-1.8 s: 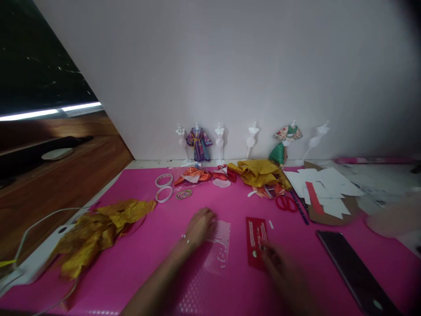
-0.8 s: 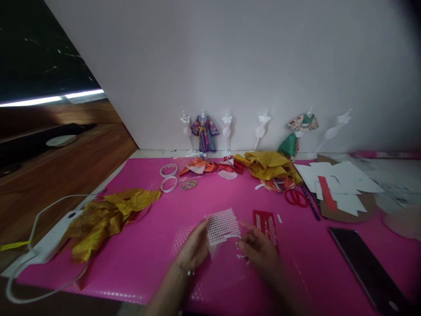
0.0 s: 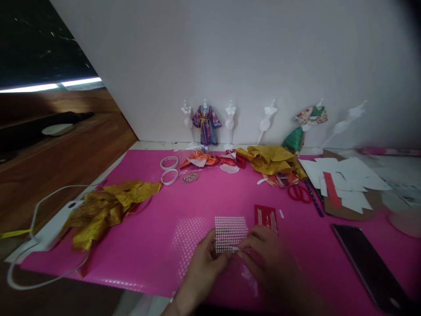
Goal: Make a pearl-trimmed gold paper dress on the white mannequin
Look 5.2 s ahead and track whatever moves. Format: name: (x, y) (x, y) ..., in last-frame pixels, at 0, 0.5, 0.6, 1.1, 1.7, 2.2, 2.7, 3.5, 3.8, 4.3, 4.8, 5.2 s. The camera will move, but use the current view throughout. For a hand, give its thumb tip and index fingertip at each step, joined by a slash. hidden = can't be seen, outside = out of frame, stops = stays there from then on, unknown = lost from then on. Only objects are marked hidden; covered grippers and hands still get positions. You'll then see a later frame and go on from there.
clear sheet of pearl stickers: (232, 246) (233, 247) (232, 247) (232, 248) (233, 248) (235, 252) (234, 254) (235, 262) (235, 263) (239, 254) stops
left hand: (236, 252)/(232, 240) (235, 256)/(232, 245) (235, 256)/(230, 246) (237, 255)/(236, 239) (240, 256)/(240, 237) (243, 263)/(240, 252) (237, 275)/(240, 247) (239, 272)/(239, 244) (237, 263)/(236, 241) (233, 248)/(236, 236) (252, 279)/(240, 237) (251, 270)/(241, 237)
right hand: (242, 249)/(241, 254) (240, 252)/(242, 262) (241, 252)/(242, 262) (240, 256)/(240, 265) (241, 255)/(241, 268) (241, 259)/(244, 271) (245, 261)/(245, 265) (254, 262)/(254, 273) (255, 257)/(254, 268) (254, 260)/(255, 273) (253, 255)/(254, 267) (251, 258)/(251, 267)

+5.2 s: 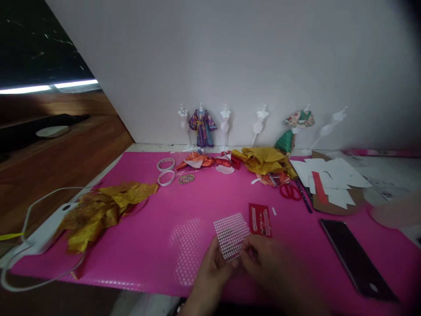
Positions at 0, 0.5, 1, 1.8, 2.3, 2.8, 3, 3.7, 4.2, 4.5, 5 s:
clear sheet of pearl stickers: (234, 247) (234, 248) (239, 252) (248, 252) (248, 252) (250, 251) (250, 251) (252, 254) (251, 251) (246, 251) (242, 250)
left hand: (244, 261)/(235, 232) (243, 256)/(236, 234) (239, 253)/(232, 231) (248, 261)/(241, 235) (250, 263)/(243, 235) (246, 257)/(238, 241) (244, 257)/(237, 242) (247, 259)/(237, 245) (244, 257)/(235, 243) (242, 255)/(232, 244) (237, 253)/(229, 240)
right hand: (245, 252)/(245, 261) (244, 256)/(245, 262) (264, 234)/(259, 244) (251, 256)/(247, 257) (246, 259)/(242, 256) (249, 256)/(247, 257) (249, 255)/(248, 259) (249, 259)/(250, 267) (248, 259)/(246, 263) (244, 256)/(244, 262) (244, 253)/(244, 265)

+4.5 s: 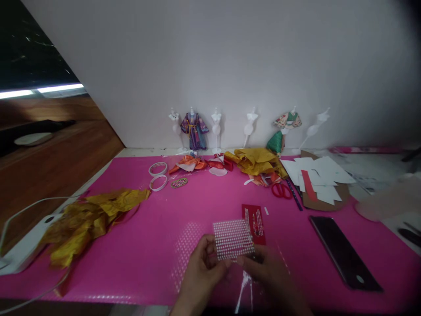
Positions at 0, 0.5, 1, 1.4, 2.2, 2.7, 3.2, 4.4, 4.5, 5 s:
clear sheet of pearl stickers: (236, 255) (231, 254) (229, 253) (227, 252) (217, 249) stops
left hand: (234, 258)/(224, 248) (229, 256)/(222, 244) (224, 253)/(218, 241) (222, 251)/(217, 240) (211, 254)/(210, 232) (211, 274)/(217, 261) (210, 272)/(214, 260) (234, 261)/(233, 270) (234, 263)/(233, 272) (235, 261)/(232, 273)
right hand: (236, 259)/(237, 265) (236, 256)/(237, 268) (247, 239)/(247, 261) (241, 239)/(245, 258) (231, 266)/(219, 261) (230, 265)/(219, 266) (230, 258)/(223, 260) (231, 250)/(234, 259) (231, 249)/(235, 260) (244, 264)/(247, 274)

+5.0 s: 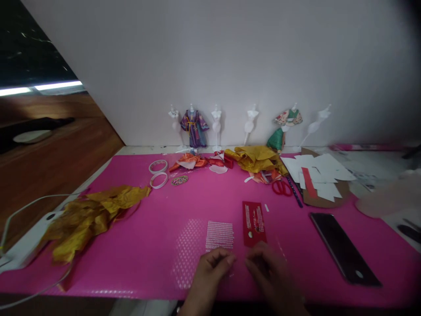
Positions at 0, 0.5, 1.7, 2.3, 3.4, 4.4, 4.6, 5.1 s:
left hand: (235, 256)/(232, 268) (237, 260)/(235, 275) (222, 277)/(228, 279) (222, 277)/(229, 279) (201, 268)/(207, 257) (217, 228)/(213, 223) (213, 228)/(213, 223) (211, 235)/(205, 235)
right hand: (244, 260)/(247, 269) (239, 264)/(235, 267) (239, 252)/(236, 255) (238, 248)/(236, 254) (244, 263)/(241, 258) (254, 266)/(248, 263) (258, 264)/(252, 261) (257, 262)/(252, 259)

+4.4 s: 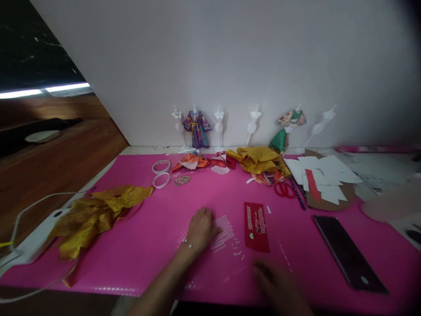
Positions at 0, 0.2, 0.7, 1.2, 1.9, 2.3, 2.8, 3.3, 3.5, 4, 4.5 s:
clear sheet of pearl stickers: (226, 242) (228, 243) (218, 246) (229, 253) (232, 269) (233, 267) (234, 260) (232, 259) (227, 258) stops
left hand: (218, 229)/(214, 223) (215, 229)/(214, 223) (212, 235)/(206, 235) (220, 250)/(214, 242) (230, 255)/(226, 252) (228, 254)/(226, 248) (228, 246)/(224, 243) (226, 241)/(225, 242) (224, 240)/(224, 241) (225, 239)/(225, 241) (225, 238)/(225, 245)
right hand: (255, 267)/(249, 264) (259, 266)/(254, 263) (259, 264)/(253, 261) (246, 265)/(242, 246) (246, 269)/(245, 242) (245, 264)/(243, 236) (248, 247)/(246, 229) (247, 229)/(245, 225) (230, 234)/(227, 237) stops

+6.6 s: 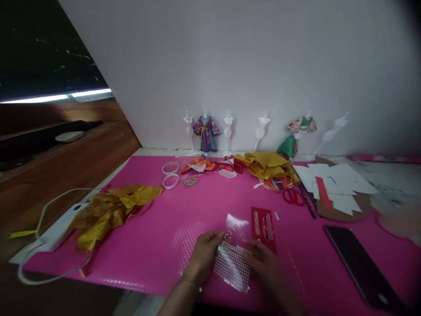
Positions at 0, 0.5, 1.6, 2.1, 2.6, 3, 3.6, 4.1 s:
clear sheet of pearl stickers: (236, 252) (239, 253) (245, 258) (242, 257) (242, 259) (240, 259) stops
left hand: (227, 232)/(230, 241) (234, 237)/(232, 245) (228, 236)/(227, 241) (227, 241)/(228, 248) (229, 244)/(224, 259) (225, 248)/(222, 258) (227, 246)/(220, 257) (228, 243)/(221, 255)
right hand: (242, 250)/(241, 242) (247, 253)/(246, 245) (253, 256)/(251, 246) (251, 257)/(250, 246) (250, 257)/(249, 247) (248, 257)/(246, 247) stops

